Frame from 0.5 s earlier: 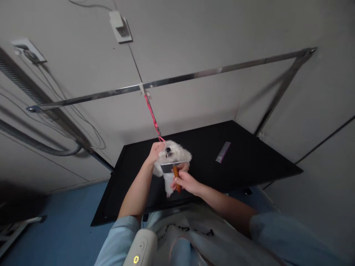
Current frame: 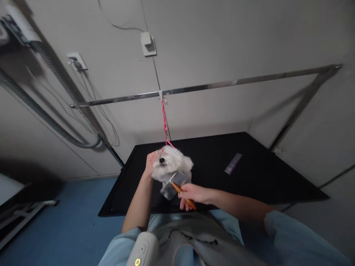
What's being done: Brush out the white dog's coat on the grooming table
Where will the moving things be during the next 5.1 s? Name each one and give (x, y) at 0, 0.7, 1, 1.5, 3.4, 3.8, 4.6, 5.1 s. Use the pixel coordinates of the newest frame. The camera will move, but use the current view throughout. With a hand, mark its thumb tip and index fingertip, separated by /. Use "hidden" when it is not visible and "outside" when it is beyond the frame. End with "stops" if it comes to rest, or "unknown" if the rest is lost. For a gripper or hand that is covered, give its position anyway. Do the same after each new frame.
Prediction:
slicker brush with wooden handle: (176, 188) (178, 194) (182, 190) (177, 174) (179, 172) (170, 181) (172, 179) (170, 185)
small white dog: (172, 168) (167, 164) (168, 162) (166, 160) hidden (173, 159) stops
left hand: (158, 150)/(162, 157) (148, 143)/(150, 150) (147, 142)/(150, 148) (149, 140)/(153, 146) unknown
right hand: (175, 188)/(178, 190) (174, 191)/(177, 193) (178, 189)/(180, 191) (180, 185)/(182, 187) (180, 185)/(181, 189) (167, 187)/(170, 191) (167, 183)/(168, 187) (164, 190)/(166, 195)

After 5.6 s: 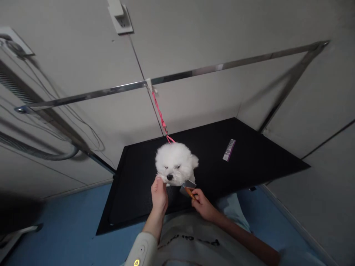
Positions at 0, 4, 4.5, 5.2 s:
slicker brush with wooden handle: (189, 191) (171, 163) (167, 170) (171, 151)
small white dog: (176, 164) (164, 170) stops
left hand: (161, 175)/(165, 177) (157, 196)/(154, 193) (160, 201)/(158, 193) (165, 200)/(163, 193)
right hand: (189, 200)/(191, 196) (175, 154)/(175, 157) (168, 157)/(169, 158) (169, 151)/(170, 151)

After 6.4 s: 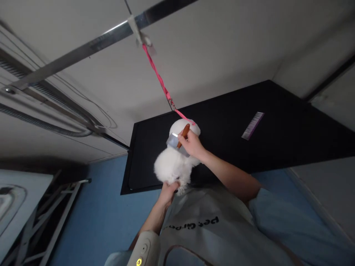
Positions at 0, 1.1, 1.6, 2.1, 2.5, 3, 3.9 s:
slicker brush with wooden handle: (179, 141) (186, 156) (208, 147) (212, 150) (214, 152) (208, 164) (216, 155)
small white dog: (177, 155) (182, 147) (187, 149) stops
left hand: (180, 181)/(179, 174) (190, 180)/(188, 171) (187, 181)/(186, 169) unknown
right hand: (175, 140)/(176, 140) (185, 147)/(186, 145) (206, 145)/(206, 146) unknown

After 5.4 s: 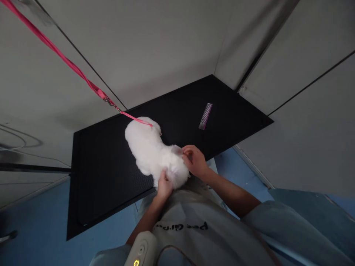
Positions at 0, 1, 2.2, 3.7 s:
slicker brush with wooden handle: (181, 151) (177, 162) (155, 165) (151, 164)
small white dog: hidden (153, 152) (143, 158) (144, 157)
right hand: (181, 157)/(181, 156) (178, 152)/(179, 151) (156, 152)/(160, 154) (149, 166)/(150, 164)

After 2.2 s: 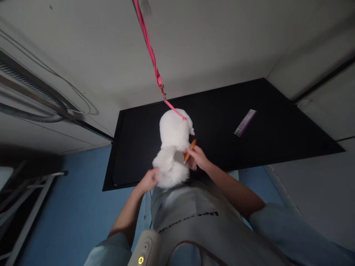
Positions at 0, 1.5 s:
left hand: (160, 175)/(164, 173) (162, 167)/(162, 163)
right hand: (191, 145)/(192, 148) (180, 156)/(180, 154)

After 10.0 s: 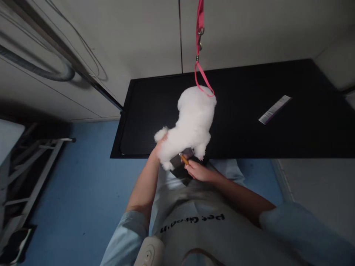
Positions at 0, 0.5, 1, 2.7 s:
slicker brush with wooden handle: (183, 159) (198, 162) (199, 138) (210, 142)
left hand: (167, 136)/(170, 139) (172, 156)/(175, 149) (179, 163)/(176, 151) unknown
right hand: (186, 175)/(186, 180) (201, 160)/(202, 162) (202, 140)/(202, 142) (212, 133)/(213, 131)

